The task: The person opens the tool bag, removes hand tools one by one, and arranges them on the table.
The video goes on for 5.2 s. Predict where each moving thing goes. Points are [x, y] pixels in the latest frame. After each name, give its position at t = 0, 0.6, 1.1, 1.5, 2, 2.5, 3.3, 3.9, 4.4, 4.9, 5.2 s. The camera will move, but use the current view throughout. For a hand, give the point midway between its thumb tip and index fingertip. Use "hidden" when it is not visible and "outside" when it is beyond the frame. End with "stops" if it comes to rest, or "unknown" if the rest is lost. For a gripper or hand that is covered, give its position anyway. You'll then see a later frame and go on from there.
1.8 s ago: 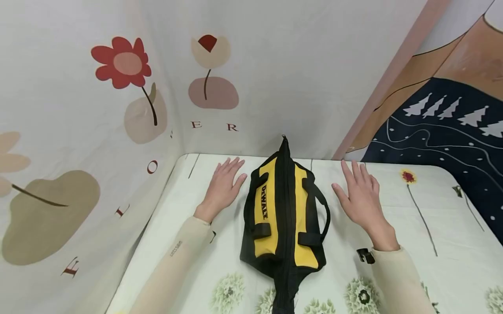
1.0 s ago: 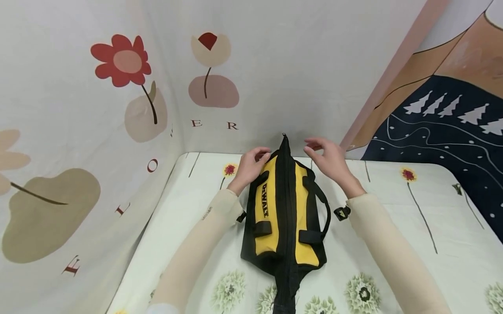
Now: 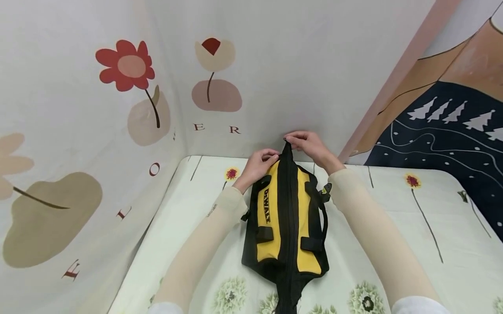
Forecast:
black and yellow tool bag: [287, 222] [287, 222] [287, 221] [287, 221] [286, 220] [286, 220] [286, 219] [286, 214] [287, 212] stops
left hand: [272, 155] [272, 156] [272, 156] [272, 155] [271, 156] [270, 154] [269, 151] [268, 145] stops
right hand: [279, 137] [277, 141] [280, 141] [283, 140] [285, 140] [285, 143] [284, 153] [285, 159] [284, 170] [286, 190] [286, 202]

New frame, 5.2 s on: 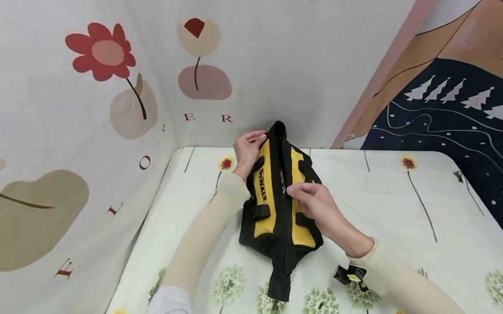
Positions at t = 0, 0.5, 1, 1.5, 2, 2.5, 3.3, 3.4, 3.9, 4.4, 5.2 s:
left hand: [258, 133] [258, 133] [258, 132] [258, 133] [259, 133] [272, 159] [254, 161] [250, 162] [235, 165] [238, 166] [242, 174]
right hand: [281, 192] [283, 217] [283, 249] [285, 260] [286, 221] [287, 186] [305, 196] [309, 197] [327, 201] [324, 199] [319, 192]

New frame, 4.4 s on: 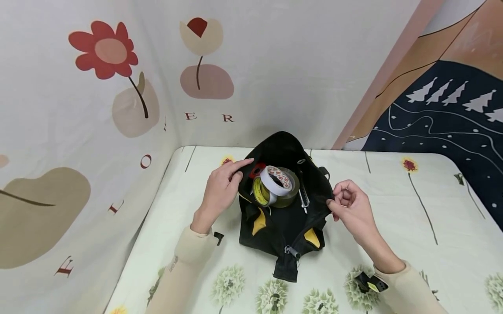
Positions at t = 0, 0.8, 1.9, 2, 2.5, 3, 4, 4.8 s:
left hand: [239, 166] [244, 173] stops
right hand: [325, 200] [320, 192] [302, 155] [298, 156] [276, 161] [270, 163] [267, 175] [269, 175]

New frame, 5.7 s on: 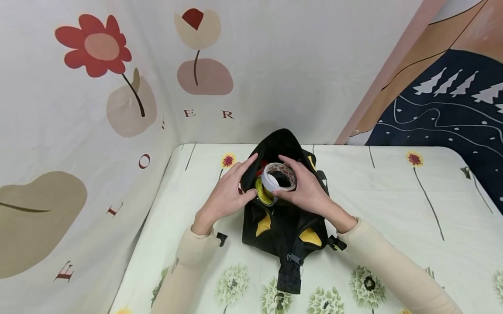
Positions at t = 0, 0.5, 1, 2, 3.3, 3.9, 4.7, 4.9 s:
white tape roll with red-printed core: [279, 178] [280, 175] [290, 170] [342, 164] [341, 177] [339, 180] stops
right hand: [271, 175] [271, 172] [283, 167] [334, 159] [333, 175] stops

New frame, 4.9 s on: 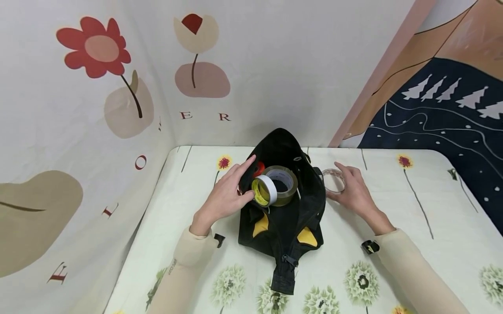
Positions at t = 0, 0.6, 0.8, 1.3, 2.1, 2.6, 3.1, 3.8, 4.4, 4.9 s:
white tape roll with yellow core: [264, 190] [264, 190] [264, 190] [264, 190] [264, 190] [263, 191] [262, 191] [262, 191] [265, 182] [274, 177]
right hand: [326, 178] [331, 156] [321, 156] [288, 161] [257, 189] [255, 195] [256, 197] [262, 201] [267, 195] [274, 191]

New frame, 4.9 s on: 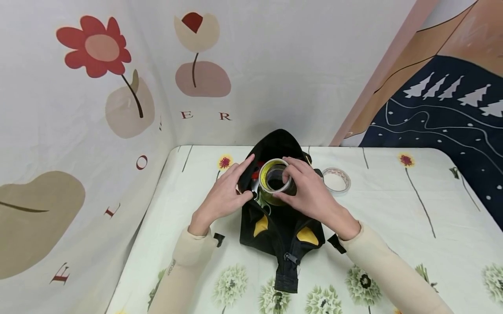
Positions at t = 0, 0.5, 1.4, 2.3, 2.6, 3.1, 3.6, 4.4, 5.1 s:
white tape roll with yellow core: [275, 176] [283, 167] [319, 162] [351, 167] [358, 168] [367, 171] [368, 176] [365, 182] [365, 182]
right hand: [275, 190] [282, 183] [315, 178] [346, 181] [352, 182] [361, 182] [363, 185] [358, 191] [358, 189]

